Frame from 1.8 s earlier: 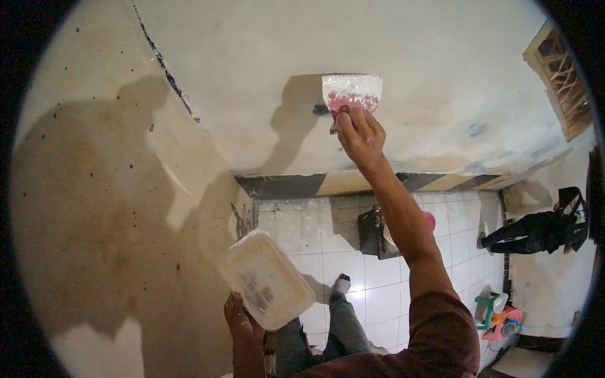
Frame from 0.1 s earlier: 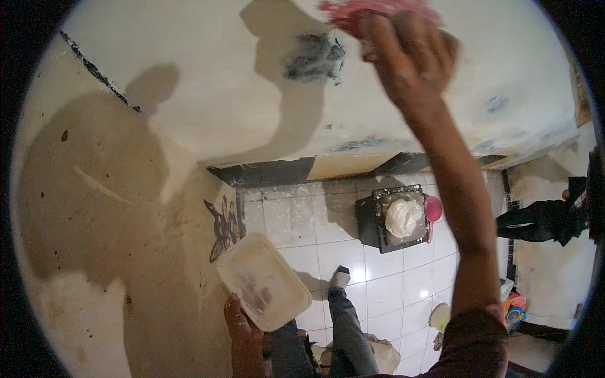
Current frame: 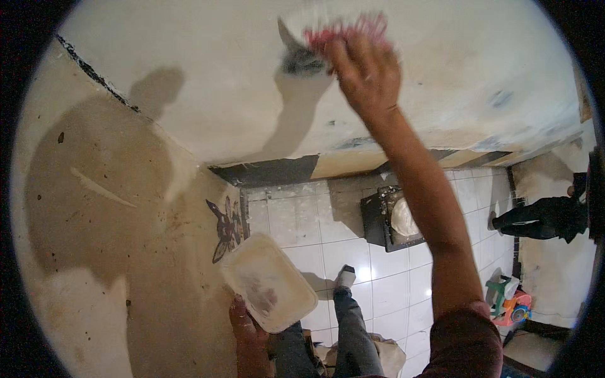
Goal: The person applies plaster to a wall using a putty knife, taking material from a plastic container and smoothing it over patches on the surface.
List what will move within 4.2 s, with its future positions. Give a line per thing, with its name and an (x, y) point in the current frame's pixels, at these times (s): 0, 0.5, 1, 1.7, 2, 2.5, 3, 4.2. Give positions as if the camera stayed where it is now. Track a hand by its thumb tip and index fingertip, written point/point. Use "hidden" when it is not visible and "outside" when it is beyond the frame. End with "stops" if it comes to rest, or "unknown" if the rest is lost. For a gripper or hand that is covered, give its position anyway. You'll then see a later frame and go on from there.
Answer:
red putty knife coated in plaster: (338, 28) (356, 144) (377, 7) (453, 261) (447, 247) (454, 230) (437, 201) (356, 144)
rectangular plastic plaster container: (268, 283) (254, 286) (259, 300) (373, 267) (384, 267) (390, 265) (392, 235) (278, 224)
left hand: (237, 296)/(245, 280) (224, 301)/(233, 284) (219, 315)/(232, 294) (321, 287)/(324, 263) (344, 283)/(335, 256) (348, 286)/(332, 251) (365, 251)/(342, 217) (254, 241)/(251, 223)
right hand: (336, 57)/(338, 45) (353, 145)/(356, 143) (387, 11)/(389, 9) (476, 251)/(463, 241) (462, 246)/(460, 236) (465, 232)/(459, 227) (450, 197)/(442, 197) (383, 165)/(373, 155)

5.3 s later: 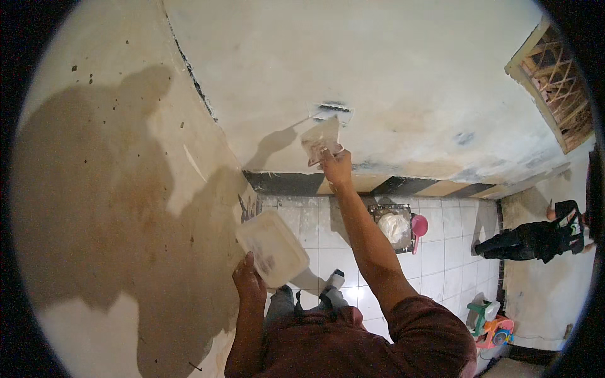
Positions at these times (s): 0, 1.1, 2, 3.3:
red putty knife coated in plaster: (321, 140) (343, 120) (350, 135) (343, 126)
rectangular plastic plaster container: (272, 249) (268, 255) (264, 257) (281, 259)
left hand: (248, 254)/(254, 250) (245, 260)/(250, 255) (245, 262)/(248, 258) (262, 259)/(266, 255)
right hand: (323, 149)/(321, 147) (348, 126)/(347, 124) (342, 148)/(346, 152) (346, 148)/(339, 141)

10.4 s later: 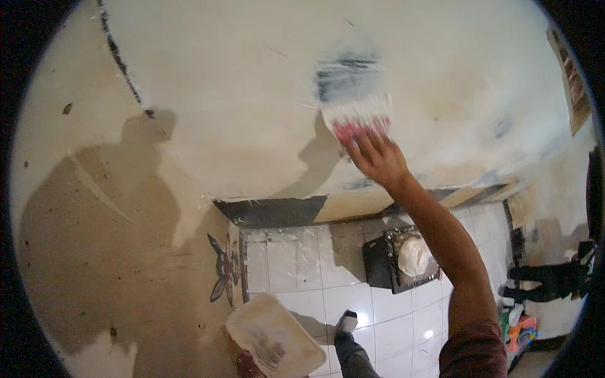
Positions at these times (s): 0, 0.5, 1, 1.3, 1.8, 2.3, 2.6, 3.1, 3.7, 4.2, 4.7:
red putty knife coated in plaster: (358, 118) (190, 79) (301, 88) (332, 87) (364, 91) (365, 100) (356, 110) (438, 123) (391, 142) (380, 160) (381, 140)
rectangular plastic plaster container: hidden hidden hidden (282, 334) (284, 336) (282, 336) (275, 336) (278, 336) (273, 336) (266, 334) (272, 332)
right hand: (353, 150)/(350, 141) (214, 142)/(212, 139) (319, 137)/(312, 132) (346, 135)/(334, 117) (368, 123)/(356, 109) (375, 125)/(356, 111) (374, 143)/(351, 131) (436, 144)/(432, 136) (378, 163)/(380, 166) (372, 173)/(374, 178) (374, 156)/(375, 155)

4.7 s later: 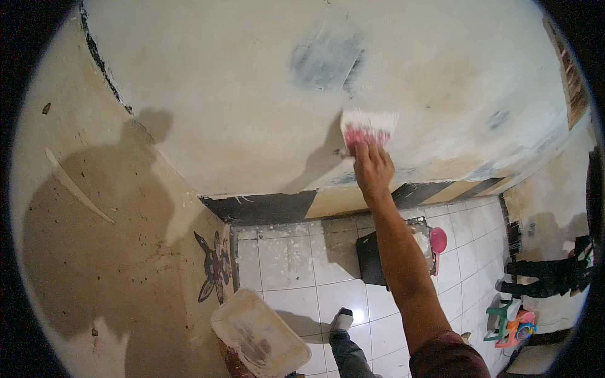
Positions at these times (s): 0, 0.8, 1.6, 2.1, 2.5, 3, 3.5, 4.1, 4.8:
red putty knife coated in plaster: (368, 130) (401, 137) (424, 102) (345, 42) (334, 179) (323, 155) (310, 103) (491, 56) (519, 244)
rectangular plastic plaster container: (260, 334) (260, 334) (271, 331) (264, 334) (249, 338) (230, 338) (214, 331) (237, 326) (436, 305)
left hand: (233, 332)/(242, 321) (231, 331)/(240, 320) (243, 326)/(249, 316) (234, 324)/(240, 315) (221, 327)/(228, 317) (188, 357)/(202, 330) (168, 347)/(186, 325) (183, 341)/(199, 311) (356, 355)/(363, 297)
right hand: (361, 147)/(362, 147) (394, 157)/(390, 147) (425, 117)/(427, 115) (348, 72)/(343, 67) (321, 201)/(323, 193) (333, 153)/(319, 153) (325, 102)/(319, 106) (544, 113)/(511, 105) (506, 310)/(526, 289)

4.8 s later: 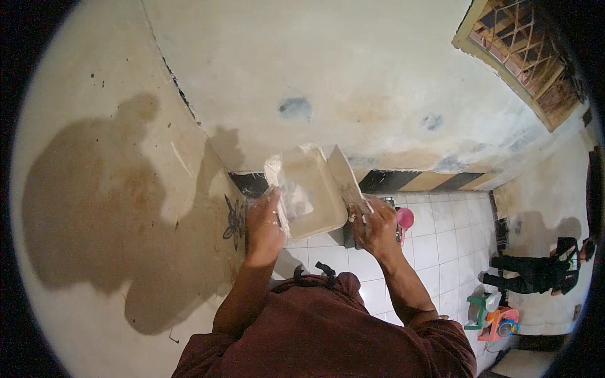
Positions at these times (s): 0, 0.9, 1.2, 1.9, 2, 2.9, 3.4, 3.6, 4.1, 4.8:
red putty knife coated in plaster: (346, 180) (340, 185) (347, 181) (322, 154) (316, 155) (310, 181) (325, 179) (322, 180) (309, 181) (307, 179)
left hand: (275, 191)/(284, 186) (267, 190)/(276, 186) (265, 191)/(276, 185) (268, 194)/(274, 188) (267, 194)/(273, 189) (285, 204)/(278, 184) (280, 188)/(276, 181) (286, 188)/(280, 178) (290, 188)/(284, 179) (292, 188)/(286, 176)
right hand: (356, 214)/(353, 199) (361, 214)/(359, 200) (367, 205)/(368, 196) (343, 157)/(346, 155) (343, 161)/(347, 159) (331, 194)/(334, 184) (337, 187)/(343, 181) (330, 188)/(337, 182) (316, 191)/(323, 185) (318, 191)/(323, 182)

